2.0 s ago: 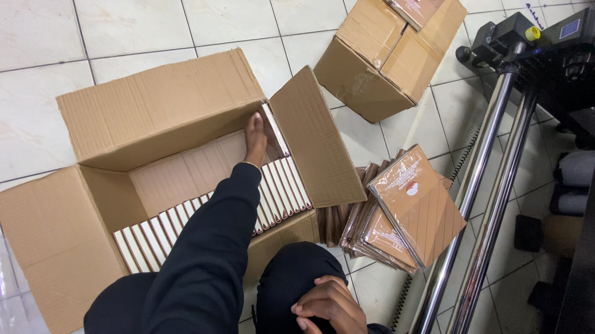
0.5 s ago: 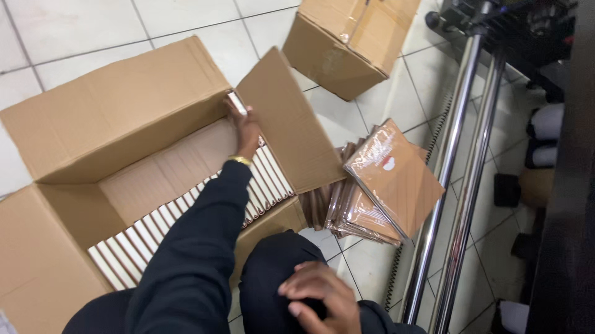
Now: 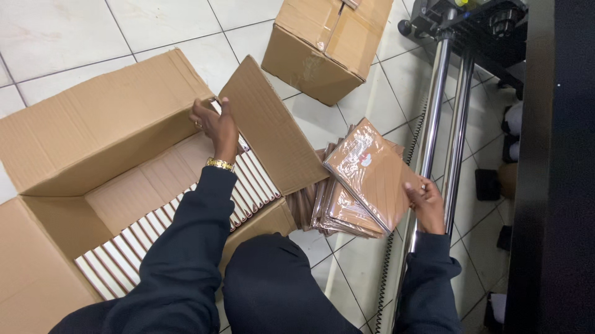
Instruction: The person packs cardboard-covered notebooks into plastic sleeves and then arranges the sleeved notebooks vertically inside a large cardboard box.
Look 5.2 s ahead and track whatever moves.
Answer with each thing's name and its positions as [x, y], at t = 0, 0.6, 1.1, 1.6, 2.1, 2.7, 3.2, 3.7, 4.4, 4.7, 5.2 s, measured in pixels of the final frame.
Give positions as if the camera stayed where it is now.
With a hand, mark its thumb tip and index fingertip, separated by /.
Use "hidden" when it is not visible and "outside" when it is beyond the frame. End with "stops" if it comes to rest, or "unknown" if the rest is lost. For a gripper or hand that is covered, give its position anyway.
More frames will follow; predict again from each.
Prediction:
brown notebook in plastic sleeve: [229, 125] hidden hidden hidden [222, 119] [222, 119] [222, 119] [222, 119] [228, 117] [217, 118] [174, 96]
brown notebook in plastic sleeve: [374, 174] [234, 142] [228, 112] [235, 111] [222, 130] [220, 128] [231, 126] [229, 127] [226, 123] [219, 123] [185, 110]
left hand: [227, 101]/[199, 99] [210, 132]/[216, 93] [207, 117]/[221, 118] [210, 125]/[220, 123] [201, 97]/[201, 121] [225, 119]/[208, 125] [243, 117]/[216, 118] [238, 120]/[215, 115] [246, 126]/[211, 115] [229, 126]/[207, 113] [214, 120]/[223, 114]
right hand: [408, 181]/[416, 175] [306, 168]/[287, 153] [262, 138]/[254, 133] [239, 165]/[243, 136] [251, 187]/[243, 164] [249, 193]/[241, 172] [253, 192]/[245, 172] [251, 198]/[252, 185] [247, 202]/[245, 186] [248, 204]/[246, 188] [249, 194]/[250, 181]

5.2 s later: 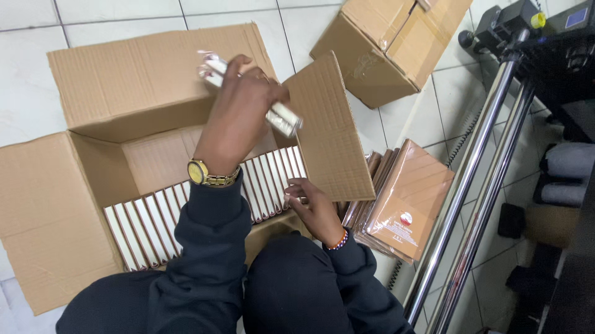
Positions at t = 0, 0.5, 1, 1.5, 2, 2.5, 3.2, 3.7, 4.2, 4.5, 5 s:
brown notebook in plastic sleeve: [256, 91] [293, 119] [278, 122] stops
brown notebook in plastic sleeve: [248, 99] [303, 115] [287, 120] stops
brown notebook in plastic sleeve: [410, 199] [410, 199] [410, 199] [410, 199] [410, 199] [410, 199] [410, 199] [410, 199] [402, 200] [391, 224] [422, 221]
left hand: [275, 116]/[286, 112] [306, 136]/[314, 136] [269, 108]/[280, 108] [265, 93]/[260, 101] [290, 102]/[264, 102] [288, 121]/[265, 109] [267, 106]/[269, 114] [273, 89]/[272, 82] [370, 254]/[341, 262] [335, 205]/[318, 218] [257, 112]/[269, 115]
right hand: [288, 196]/[290, 182] [293, 192]/[300, 171] [289, 192]/[294, 173] [289, 195]/[290, 178] [281, 202]/[281, 183] [279, 205]/[278, 186] [277, 207]/[274, 188] [376, 229]/[371, 230] [423, 182]/[437, 164] [421, 217]/[442, 208] [478, 236]/[471, 242]

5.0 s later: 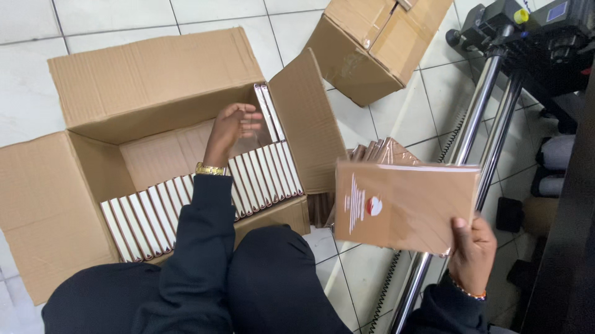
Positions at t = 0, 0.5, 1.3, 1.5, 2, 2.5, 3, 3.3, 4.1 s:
brown notebook in plastic sleeve: [406, 207] [265, 115] [237, 105] [252, 111] [257, 116] stops
brown notebook in plastic sleeve: [395, 156] [395, 156] [395, 156] [395, 156] [395, 156] [395, 156] [395, 156] [377, 186] [383, 223]
left hand: [244, 107]/[255, 110] [233, 93]/[242, 94] [258, 92]/[232, 88] [271, 112]/[244, 118] [238, 101]/[244, 115] [241, 107]/[248, 121] [247, 103]/[262, 114] [244, 102]/[262, 109] [230, 80]/[250, 94]
right hand: [457, 218]/[452, 224] [276, 138]/[289, 129] [275, 151]/[283, 128] [276, 153]/[283, 130] [283, 164]/[287, 143] [301, 175]/[302, 157] [321, 177]/[329, 156] [378, 179]/[405, 157] [413, 228]/[424, 235]

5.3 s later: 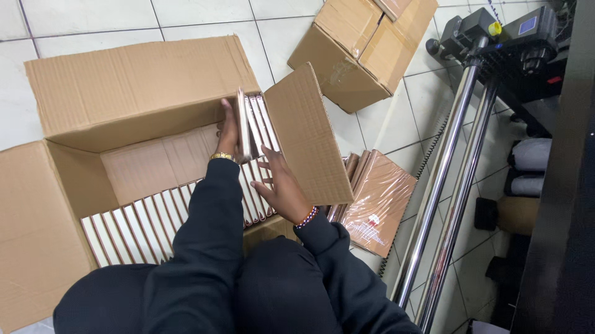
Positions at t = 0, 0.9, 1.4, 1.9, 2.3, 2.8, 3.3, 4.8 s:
brown notebook in plastic sleeve: [379, 202] [379, 202] [379, 202] [379, 202] [379, 202] [379, 202] [379, 202] [321, 152]
left hand: [222, 97]/[233, 117] [256, 109]/[235, 120] [224, 102]/[231, 116] [220, 112]/[229, 126] [238, 113]/[244, 126] [239, 114]/[249, 127] [234, 111]/[240, 123] [220, 115]/[237, 124]
right hand: [255, 182]/[262, 146] [249, 186]/[247, 157] [246, 197]/[245, 163] [248, 189]/[253, 154] [248, 182]/[258, 155] [244, 183]/[263, 147] [313, 173]/[324, 147] [354, 193]/[368, 177]

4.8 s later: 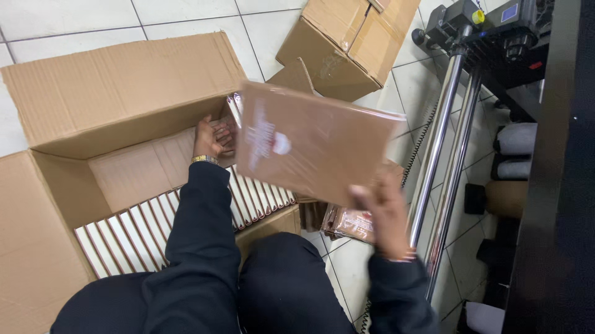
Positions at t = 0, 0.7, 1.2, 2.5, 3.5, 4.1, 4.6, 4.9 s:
brown notebook in plastic sleeve: [316, 148] [225, 130] [236, 123] stops
brown notebook in plastic sleeve: [364, 213] [364, 213] [364, 213] [364, 213] [390, 228] [244, 129] [224, 125] [225, 125]
left hand: [209, 114]/[226, 123] [208, 117]/[219, 124] [215, 103]/[229, 113] [218, 114]/[233, 114] [220, 114]/[228, 121] [202, 115]/[216, 122] [214, 106]/[227, 113] [211, 109]/[222, 115]
right hand: [350, 187]/[363, 171] [243, 175]/[249, 151] [235, 181]/[258, 145] [265, 170]/[264, 147] [424, 225]/[416, 216] [261, 150]/[276, 133] [228, 164]/[220, 141] [232, 164]/[224, 146]

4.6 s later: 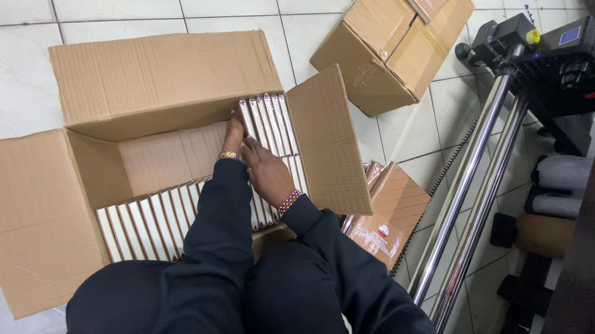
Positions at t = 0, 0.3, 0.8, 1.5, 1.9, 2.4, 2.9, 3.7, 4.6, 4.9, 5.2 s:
brown notebook in plastic sleeve: [392, 215] [392, 215] [392, 215] [383, 231] [429, 244] [378, 173] [249, 125] [250, 131] stops
brown notebook in plastic sleeve: hidden hidden hidden [387, 187] [387, 187] [387, 187] [387, 187] [387, 187] [385, 239] [506, 212] [370, 170]
left hand: [242, 107]/[254, 114] [238, 109]/[249, 116] [238, 105]/[249, 114] [241, 103]/[254, 113] [239, 112]/[245, 123] [238, 123]/[249, 130] [232, 121]/[248, 126] [239, 117]/[245, 125] [239, 114]/[244, 125] [230, 121]/[242, 129] [233, 125]/[240, 128]
right hand: [249, 168]/[244, 144] [252, 168]/[247, 149] [351, 172]/[350, 155] [408, 235]/[410, 229] [473, 253]/[472, 250] [412, 206]/[440, 184] [248, 151]/[259, 133] [349, 189]/[355, 171] [414, 231]/[413, 230] [546, 248]/[553, 229] [398, 201]/[425, 175]

